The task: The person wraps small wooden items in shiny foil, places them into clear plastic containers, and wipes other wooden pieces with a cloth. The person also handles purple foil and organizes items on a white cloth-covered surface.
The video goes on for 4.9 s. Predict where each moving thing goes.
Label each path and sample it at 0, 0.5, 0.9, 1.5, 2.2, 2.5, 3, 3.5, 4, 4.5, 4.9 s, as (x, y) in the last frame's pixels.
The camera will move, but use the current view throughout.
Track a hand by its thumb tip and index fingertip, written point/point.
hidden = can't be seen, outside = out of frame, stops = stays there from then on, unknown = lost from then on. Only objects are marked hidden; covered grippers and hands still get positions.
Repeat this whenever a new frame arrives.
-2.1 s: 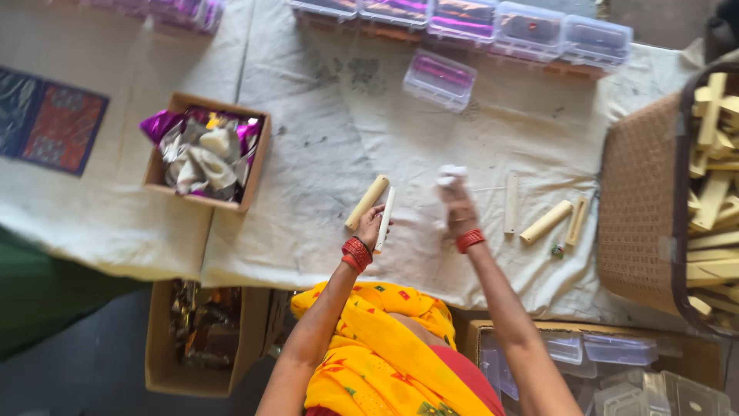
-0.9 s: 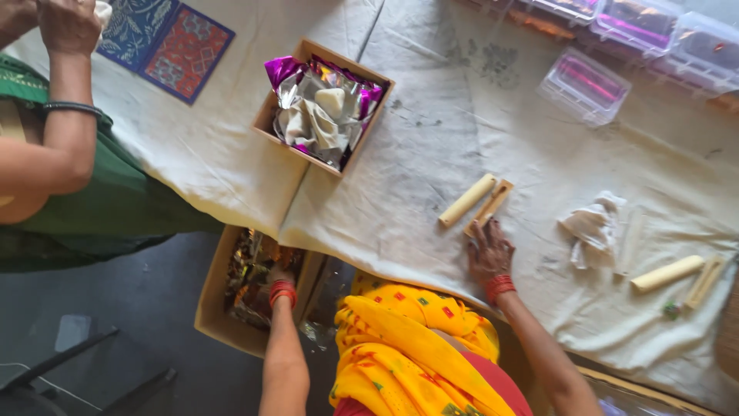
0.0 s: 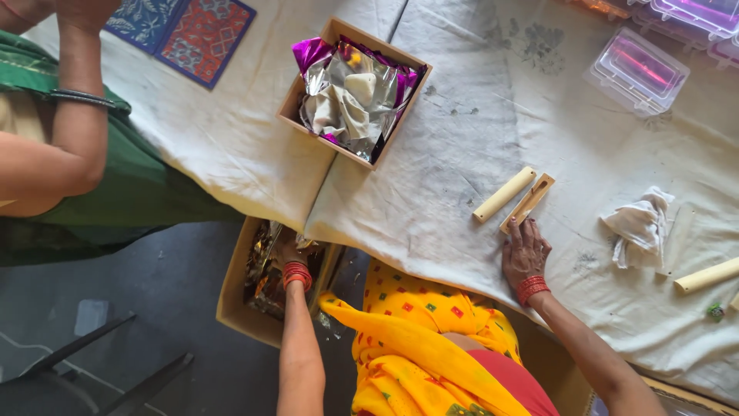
slotted wooden piece: (528, 203) (527, 210) (534, 226) (578, 233) (711, 261) stops
slotted wooden piece: (503, 194) (503, 194) (503, 194) (542, 241) (645, 270) stops
orange and silver foil sheet: (277, 257) (303, 244) (434, 248) (493, 271) (546, 268) (543, 269) (550, 268) (556, 250) (552, 243) (547, 242) (545, 239)
left hand: (312, 245)/(302, 244) (336, 265)/(332, 262) (423, 275)/(433, 263) (492, 249)/(493, 253) (546, 243)/(549, 232) (551, 244)/(543, 237) (551, 238)/(543, 220) (540, 200)/(550, 182) (546, 248)/(563, 231) (539, 225)/(561, 212) (538, 223)/(559, 210)
right hand: (508, 245)/(513, 220) (504, 250)/(510, 225) (511, 261)/(518, 233) (529, 266)/(523, 243) (623, 264)/(574, 256) (574, 258)/(572, 245) (586, 235)/(594, 221) (588, 235)/(601, 216) (585, 230)/(602, 211) (582, 225)/(600, 205) (566, 263)/(609, 245)

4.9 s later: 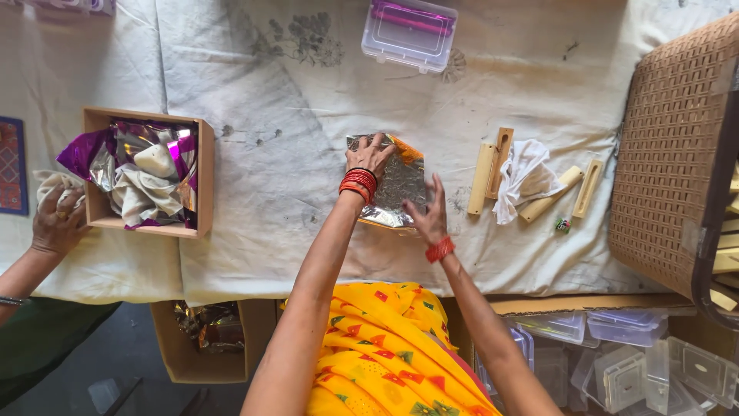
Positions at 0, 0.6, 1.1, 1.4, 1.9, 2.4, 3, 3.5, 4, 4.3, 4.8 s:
slotted wooden piece: (480, 179) (480, 179) (491, 166) (481, 175) (458, 193) (386, 162) (400, 135) (391, 150) stops
left hand: (376, 169)/(392, 148) (378, 184)/(400, 147) (383, 181)/(403, 150) (385, 183)/(406, 146) (386, 192)/(407, 149) (394, 169)/(405, 148) (385, 175)/(397, 164) (377, 182)/(377, 156) (368, 180)/(367, 156) (367, 180)/(361, 147) (368, 180)/(359, 143)
right hand: (404, 203)/(436, 172) (405, 239)/(422, 216) (467, 187)/(482, 168) (470, 197)/(484, 175) (461, 202)/(465, 188) (390, 184)/(388, 166) (399, 154)/(393, 139) (400, 168)/(399, 142) (402, 176)/(398, 142) (420, 170)/(420, 144) (420, 160)/(416, 154)

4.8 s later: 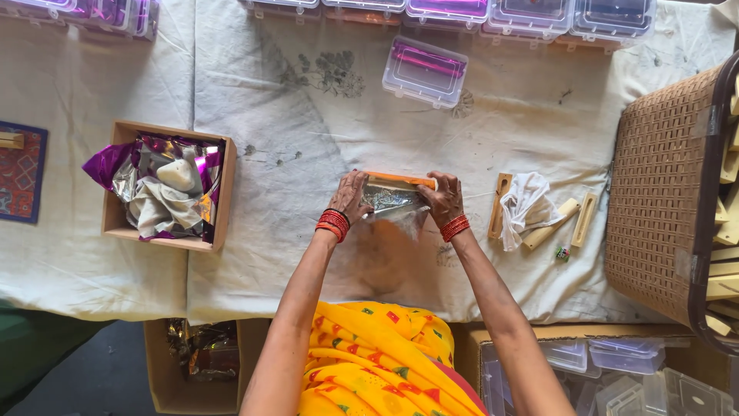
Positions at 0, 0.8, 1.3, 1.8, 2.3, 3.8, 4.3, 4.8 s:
slotted wooden piece: (500, 206) (500, 206) (503, 209) (468, 221) (411, 216) (400, 187) stops
orange and silver foil sheet: (395, 203) (392, 217) stops
left hand: (372, 208)/(366, 173) (372, 193)/(369, 176) (370, 190)/(367, 172) (366, 187)/(366, 170) (365, 189)/(366, 169) (367, 191)/(366, 173) stops
right hand: (422, 190)/(418, 184) (412, 198)/(417, 185) (495, 220)/(506, 205) (461, 227)/(477, 209) (424, 218)/(426, 203) (429, 195)/(426, 178) (423, 200)/(425, 179) (425, 200)/(426, 179)

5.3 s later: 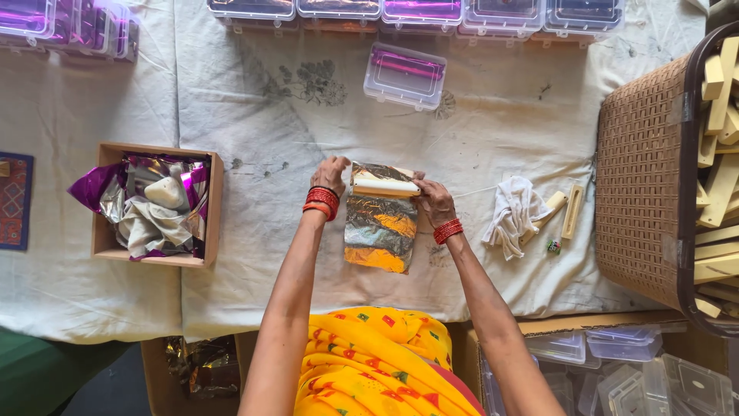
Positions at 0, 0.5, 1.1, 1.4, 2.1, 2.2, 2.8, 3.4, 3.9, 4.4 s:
left hand: (339, 178)/(349, 165) (379, 186)/(373, 170) (366, 177)/(365, 177) (368, 191)/(364, 185) (369, 190)/(365, 184) (369, 190)/(366, 183) (378, 187)/(376, 184) (376, 193)/(379, 186) (370, 195)/(375, 186) (377, 187)/(378, 184)
right hand: (417, 198)/(415, 178) (413, 198)/(414, 181) (414, 198)/(414, 180) (414, 199)/(414, 180) (402, 196)/(398, 186) (401, 197)/(398, 188) (407, 196)/(397, 185) (388, 271)/(377, 246) (390, 272)/(379, 250) (412, 215)/(405, 203)

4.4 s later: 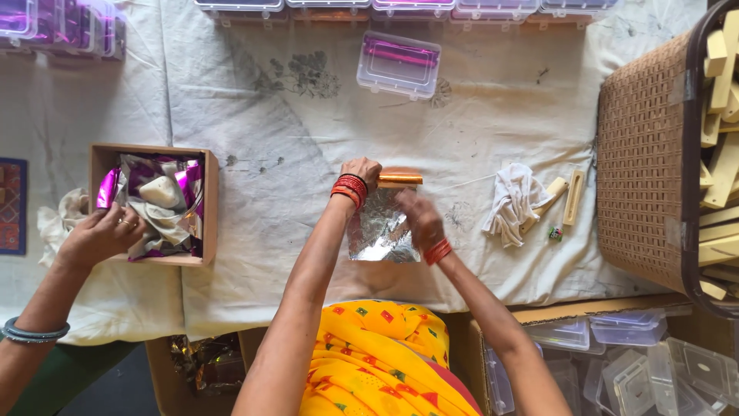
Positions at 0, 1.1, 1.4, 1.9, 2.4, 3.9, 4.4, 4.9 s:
right hand: (407, 206)/(399, 194) (413, 187)/(430, 163) (411, 188)/(431, 162) (398, 176)/(400, 160) (392, 183)/(385, 172) (373, 255)/(359, 234) (374, 253)/(359, 233) (391, 211)/(382, 199)

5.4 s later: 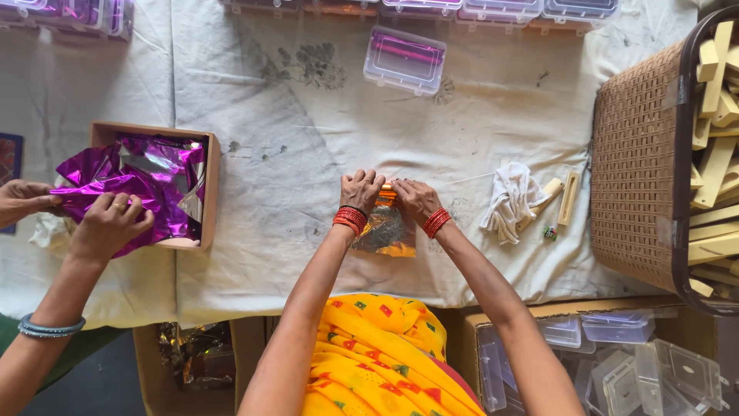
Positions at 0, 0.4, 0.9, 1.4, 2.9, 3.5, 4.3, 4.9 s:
orange and silver foil sheet: (385, 220) (383, 221) (384, 219) (388, 218) (385, 226) (385, 227) (384, 235) (386, 238)
left hand: (376, 185)/(378, 183) (374, 198)/(377, 176) (369, 196)/(372, 186) (372, 193)/(376, 189) (367, 207)/(374, 201) (366, 221)/(371, 218) (374, 233)/(372, 222) (371, 243)/(371, 232)
right hand: (401, 193)/(393, 182) (400, 196)/(393, 186) (399, 203)/(394, 190) (395, 202)/(394, 196) (396, 220)/(393, 210) (393, 232)/(393, 225) (399, 235)/(393, 225) (399, 248)/(395, 230)

